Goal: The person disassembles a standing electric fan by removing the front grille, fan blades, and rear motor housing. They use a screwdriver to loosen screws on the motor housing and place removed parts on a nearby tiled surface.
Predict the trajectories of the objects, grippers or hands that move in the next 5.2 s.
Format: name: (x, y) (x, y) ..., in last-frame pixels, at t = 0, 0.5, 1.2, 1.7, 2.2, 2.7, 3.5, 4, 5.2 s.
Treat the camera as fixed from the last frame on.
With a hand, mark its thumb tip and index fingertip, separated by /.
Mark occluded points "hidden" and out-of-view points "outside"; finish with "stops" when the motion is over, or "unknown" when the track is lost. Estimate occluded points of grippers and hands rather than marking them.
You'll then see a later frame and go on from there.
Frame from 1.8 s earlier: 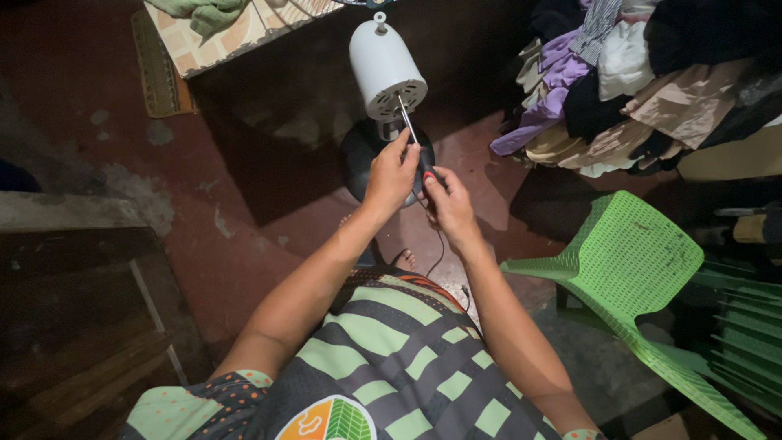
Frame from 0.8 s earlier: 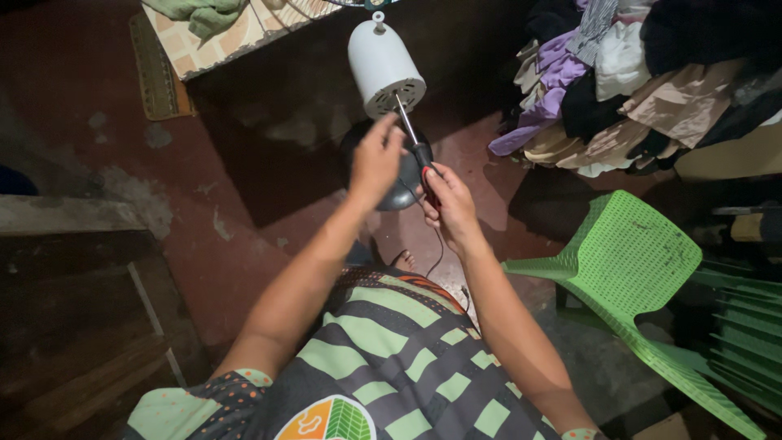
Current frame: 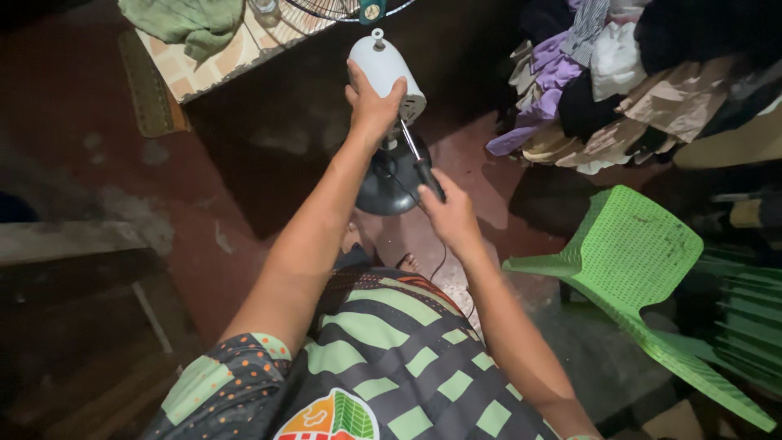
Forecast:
left hand: (403, 80)/(343, 59) (396, 76)/(344, 57) (364, 87)/(343, 85) (377, 122)/(385, 133) (388, 120)/(398, 122) (404, 116)/(407, 124) (404, 117)/(408, 121) (405, 113)/(405, 121) (403, 115)/(409, 115)
right hand: (423, 186)/(426, 174) (425, 187)/(442, 173) (424, 179)/(439, 171) (427, 176)/(438, 173) (426, 175)/(439, 166) (421, 181)/(440, 165) (426, 176)/(433, 166) (431, 168)/(431, 168) (422, 181)/(427, 170)

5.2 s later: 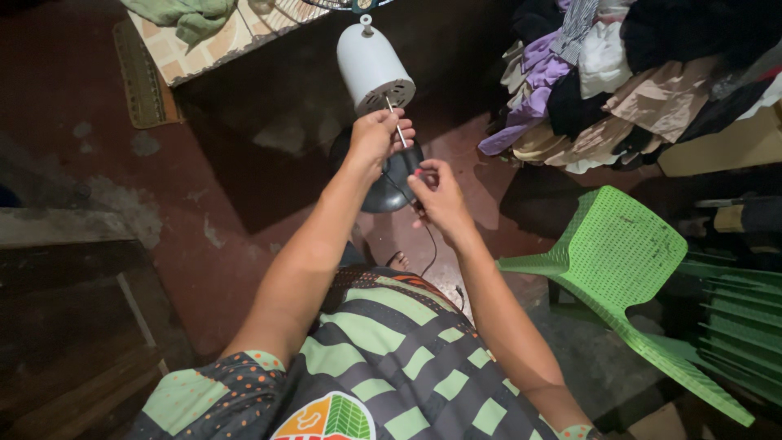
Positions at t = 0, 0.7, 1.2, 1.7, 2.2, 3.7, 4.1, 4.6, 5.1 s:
black and red screwdriver: (408, 154) (415, 153) (415, 155) (430, 157) (431, 158) (426, 157) (427, 159) stops
left hand: (396, 113)/(403, 114) (392, 109)/(398, 117) (394, 111)/(400, 115) (426, 134)/(428, 149) (426, 136)/(431, 148) (379, 110)/(393, 73) (378, 112)/(396, 77) (379, 116)/(399, 80) (380, 117)/(401, 82)
right hand: (412, 177)/(418, 168) (411, 180)/(427, 166) (418, 177)/(427, 166) (440, 175)/(434, 172) (439, 173)/(432, 168) (427, 175)/(426, 164) (430, 177)/(434, 170) (427, 176)/(438, 174) (427, 167)/(437, 166)

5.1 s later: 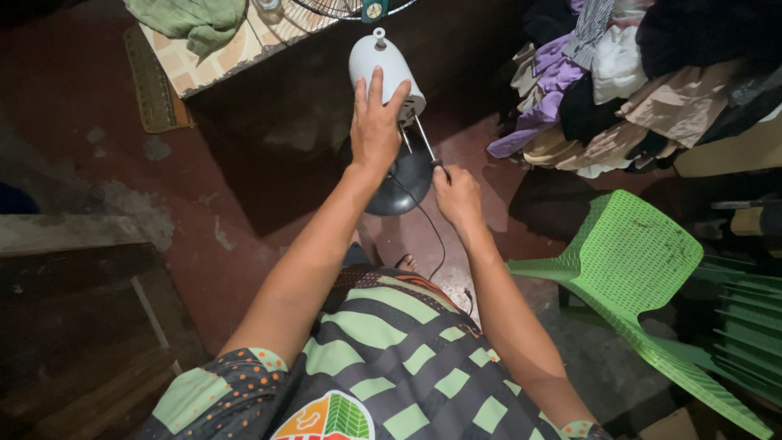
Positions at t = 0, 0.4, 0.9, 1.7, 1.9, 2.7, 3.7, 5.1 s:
black and red screwdriver: (435, 163) (436, 163) (436, 177) (408, 172) (407, 173) (408, 171) stops
left hand: (385, 118)/(406, 83) (387, 120)/(408, 83) (355, 100)/(348, 71) (369, 128)/(361, 88) stops
right hand: (432, 168)/(443, 167) (432, 167)/(441, 167) (431, 184)/(437, 186) (408, 174)/(405, 175) (407, 175)/(404, 176) (407, 175)/(407, 174) (402, 175)/(402, 175) (404, 176)/(410, 166)

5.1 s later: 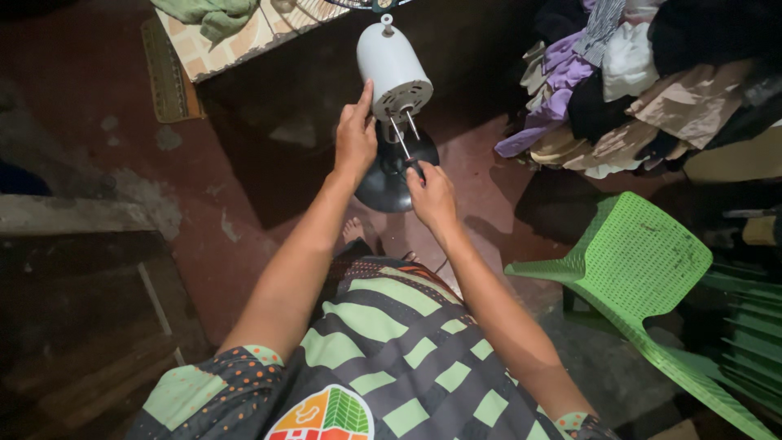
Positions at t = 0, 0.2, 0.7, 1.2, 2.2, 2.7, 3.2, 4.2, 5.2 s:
black and red screwdriver: (409, 163) (405, 165) (407, 164) (405, 165) (407, 163) (404, 162) (405, 161) (401, 161) (422, 178)
left hand: (371, 122)/(370, 82) (371, 121)/(369, 81) (370, 121)/(370, 81) (371, 122)/(370, 81) (370, 119)/(364, 108) (394, 125)/(395, 127) (397, 120)/(399, 121) (384, 111)/(388, 112) (380, 104)/(389, 112)
right hand: (409, 171)/(416, 161) (406, 168)/(406, 167) (410, 168)/(408, 181) (405, 174)/(410, 183) (405, 171)/(411, 181) (407, 174)/(407, 175) (398, 181)/(408, 176) (395, 192)/(411, 177) (420, 209)/(431, 192)

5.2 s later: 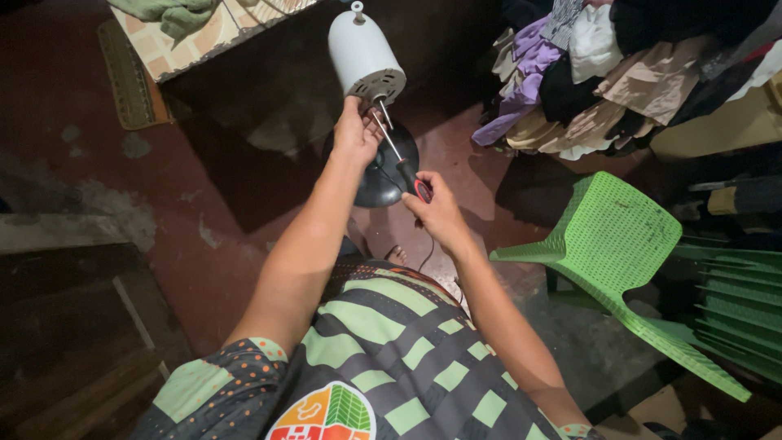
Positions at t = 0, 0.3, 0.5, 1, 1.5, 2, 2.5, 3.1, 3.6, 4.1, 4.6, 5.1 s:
black and red screwdriver: (403, 166) (406, 158) (396, 155) (316, 116) (264, 55) (258, 52) (258, 65) (260, 68) (271, 78) (367, 134) (402, 147) (401, 143)
left hand: (358, 95)/(367, 102) (356, 102)/(362, 109) (347, 106)/(352, 115) (261, 60)/(273, 71) (225, 24)/(231, 35) (212, 10)/(213, 14) (232, 44)/(228, 41) (228, 45)/(222, 36) (227, 20)/(227, 14) (333, 74)/(330, 71) (377, 99)/(380, 105) (376, 95)/(378, 100)
right hand: (404, 196)/(414, 180) (406, 188)/(412, 174) (397, 185)/(403, 169) (323, 144)/(325, 133) (268, 76)/(273, 76) (258, 69)/(265, 71) (257, 78)/(266, 81) (260, 84)/(269, 85) (271, 105)/(277, 98) (370, 166)/(371, 153) (411, 173)/(405, 166) (410, 168)/(404, 161)

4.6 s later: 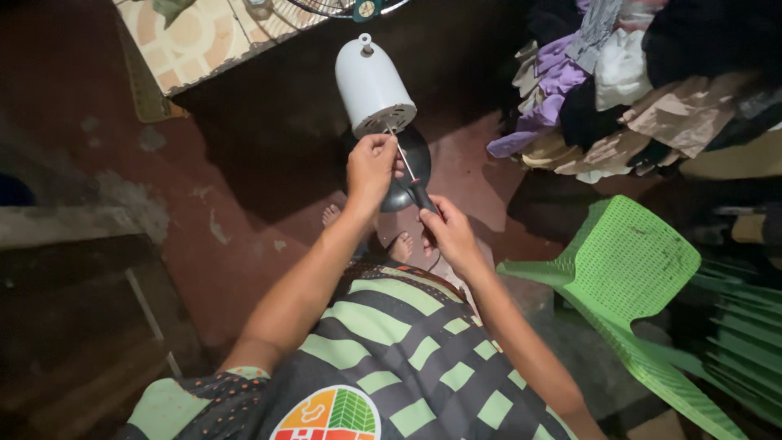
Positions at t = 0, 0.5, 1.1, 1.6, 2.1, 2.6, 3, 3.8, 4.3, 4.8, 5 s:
black and red screwdriver: (417, 186) (415, 182) (414, 183) (418, 183) (417, 183) (418, 187) (420, 194) (271, 105) (259, 83) stops
left hand: (393, 137)/(396, 142) (393, 134)/(395, 137) (393, 134)/(396, 137) (389, 131)/(393, 133) (384, 127)/(390, 129) (381, 122)/(387, 126) (374, 128)/(380, 129) (231, 66)/(233, 72) (243, 61)/(239, 65) (244, 65)/(238, 65) (242, 63)/(236, 54)
right hand: (424, 213)/(419, 204) (424, 207)/(417, 199) (421, 209)/(416, 200) (422, 209)/(417, 201) (422, 209)/(417, 200) (424, 213)/(419, 203) (428, 222)/(421, 209) (284, 124)/(283, 127) (261, 95)/(268, 102) stops

